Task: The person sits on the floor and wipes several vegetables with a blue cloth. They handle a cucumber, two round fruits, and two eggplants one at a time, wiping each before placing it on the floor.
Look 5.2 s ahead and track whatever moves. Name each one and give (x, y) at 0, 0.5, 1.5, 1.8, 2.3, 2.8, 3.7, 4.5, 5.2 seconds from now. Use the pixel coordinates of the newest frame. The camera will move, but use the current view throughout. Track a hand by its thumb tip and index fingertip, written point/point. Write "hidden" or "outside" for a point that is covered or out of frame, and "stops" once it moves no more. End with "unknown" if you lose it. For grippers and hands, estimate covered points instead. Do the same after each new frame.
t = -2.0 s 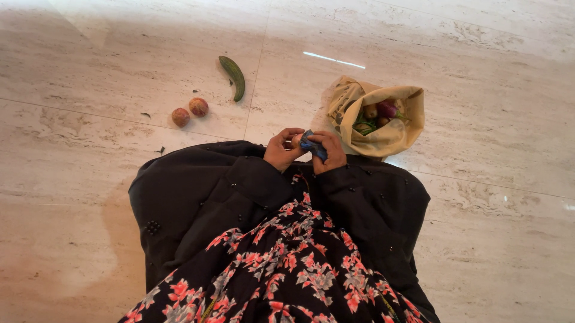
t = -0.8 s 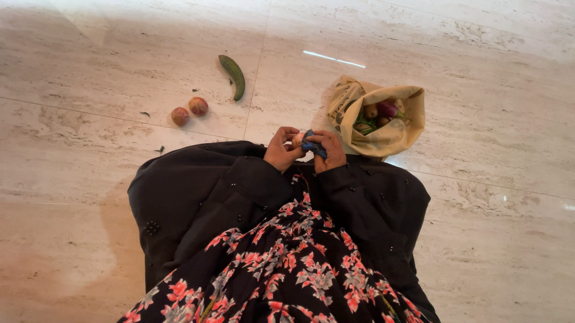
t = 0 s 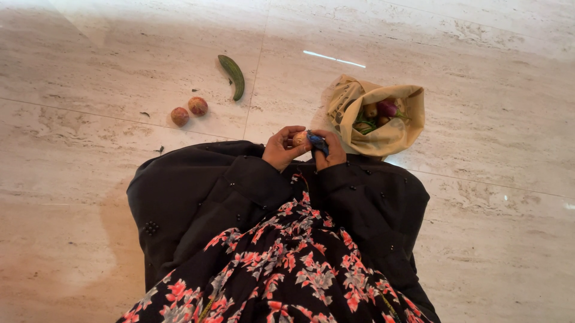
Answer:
small reddish onion: (301, 139) (301, 141) (302, 138) (302, 142) (298, 141) (298, 138) (296, 139) (296, 139) (194, 77)
blue cloth: (318, 143) (317, 143) (319, 141) (319, 141) (315, 143) (314, 140) (312, 140) (311, 140) (306, 147)
left hand: (307, 148)/(302, 129) (307, 150)/(305, 130) (309, 148)/(304, 131) (310, 152)/(303, 128) (309, 148)/(304, 133) (309, 143)/(298, 129) (304, 140)/(294, 124) (305, 144)/(299, 129) (206, 78)/(194, 66)
right hand: (318, 148)/(315, 133) (321, 150)/(315, 134) (321, 149)/(316, 133) (321, 147)/(317, 132) (318, 147)/(312, 133) (315, 146)/(310, 130) (311, 143)/(306, 131) (311, 145)/(306, 132) (310, 152)/(302, 138)

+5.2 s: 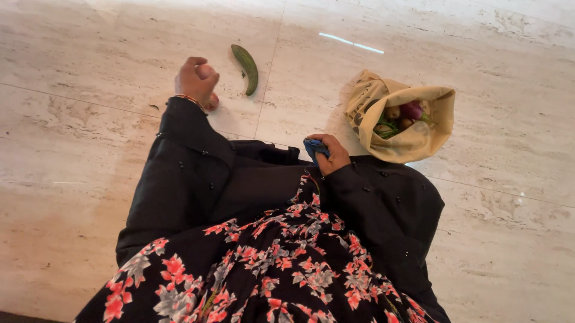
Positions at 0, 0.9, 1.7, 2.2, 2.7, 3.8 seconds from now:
small reddish onion: (205, 73) hidden (179, 95) stops
blue cloth: (315, 148) (315, 149) (314, 148) (324, 145) (425, 138) (426, 103)
left hand: (216, 74)/(205, 61) (188, 96)/(179, 79) (237, 87)/(220, 63) (311, 182)/(309, 173) (314, 180)/(312, 169) (321, 179)/(319, 166)
right hand: (320, 153)/(312, 139) (320, 153)/(310, 139) (318, 153)/(309, 139) (329, 151)/(322, 138) (428, 143)/(428, 125) (403, 119)/(419, 99)

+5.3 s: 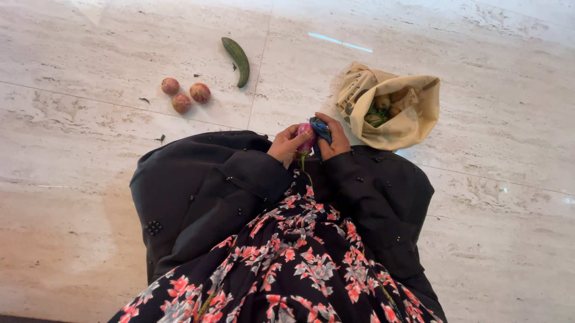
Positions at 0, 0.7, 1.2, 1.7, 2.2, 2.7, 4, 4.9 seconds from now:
small purple eggplant: (305, 136) (305, 135) (297, 129) (299, 130) (307, 136) stops
left hand: (307, 132)/(310, 128) (313, 137)/(308, 126) (297, 123)/(299, 121) (298, 124)/(299, 118) (315, 140)/(310, 129) (308, 135)/(306, 126) (312, 140)/(309, 126) (309, 135)/(306, 125)
right hand: (322, 139)/(320, 115) (324, 136)/(323, 117) (323, 138)/(323, 119) (317, 143)/(312, 122) (324, 142)/(323, 122) (323, 143)/(322, 122) (325, 145)/(325, 121) (323, 149)/(316, 127)

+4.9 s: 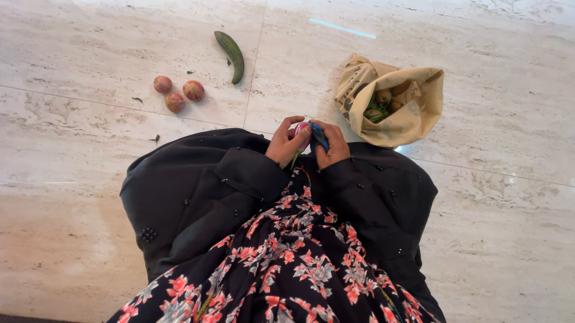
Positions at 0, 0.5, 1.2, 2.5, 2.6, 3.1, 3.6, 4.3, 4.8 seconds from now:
left hand: (308, 130)/(305, 119) (308, 131)/(309, 126) (308, 133)/(304, 120) (312, 135)/(311, 120) (314, 138)/(311, 120) (317, 142)/(308, 120) (308, 135)/(305, 117) stops

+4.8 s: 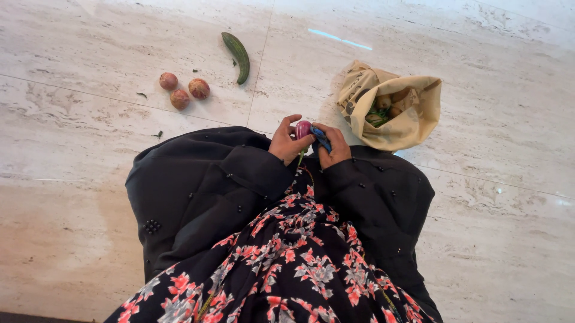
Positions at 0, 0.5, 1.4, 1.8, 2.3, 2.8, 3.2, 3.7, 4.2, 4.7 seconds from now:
blue cloth: (321, 138) (325, 136) (325, 136) (321, 136) (321, 133) (320, 124) (326, 130) (313, 148) (333, 137) (408, 125)
small purple eggplant: (304, 132) (310, 132) (310, 137) (290, 106) (275, 47) (259, 17) (264, 38) stops
left hand: (313, 138)/(302, 118) (317, 139)/(312, 119) (312, 138)/(308, 121) (298, 109)/(285, 92) (286, 47)/(269, 35) (273, 17)/(255, 2) (287, 43)/(263, 21) (303, 153)/(303, 145) (309, 175)/(302, 161) (309, 171)/(305, 160)
right hand: (323, 146)/(317, 125) (326, 144)/(321, 122) (325, 146)/(320, 121) (322, 143)/(319, 120) (324, 139)/(318, 117) (323, 133)/(316, 110) (329, 137)/(321, 114) (320, 152)/(310, 134) (341, 143)/(331, 124) (414, 129)/(417, 112)

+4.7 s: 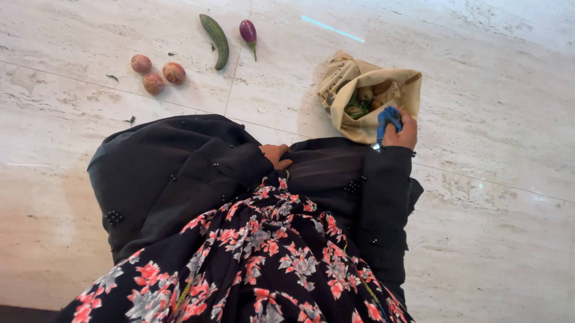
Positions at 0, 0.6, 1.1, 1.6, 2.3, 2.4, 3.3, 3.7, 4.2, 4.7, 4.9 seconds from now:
blue cloth: (388, 121) (362, 110) (344, 101) (372, 100) hidden hidden (361, 89) (359, 91) (399, 114) (334, 131) (327, 128)
large purple eggplant: hidden hidden hidden hidden hidden hidden hidden hidden (408, 89) (286, 121) (295, 129)
left hand: (291, 163)/(288, 152) (291, 162)/(289, 152) (291, 161)/(288, 151) (291, 161)/(289, 150) (293, 161)/(291, 149) (293, 161)/(291, 150) (293, 162)/(290, 151) (293, 162)/(291, 151) (304, 130)/(306, 118) (280, 108)/(295, 113) (289, 114)/(305, 123)
right hand: (393, 126)/(396, 109) (343, 88)/(346, 77) (350, 113)/(349, 96) (372, 106)/(376, 94) (353, 111)/(365, 101) (353, 110)/(370, 90) (354, 88)/(378, 76) (349, 94)/(371, 78) (385, 97)/(426, 85) (339, 116)/(334, 110) (321, 127)/(330, 108)

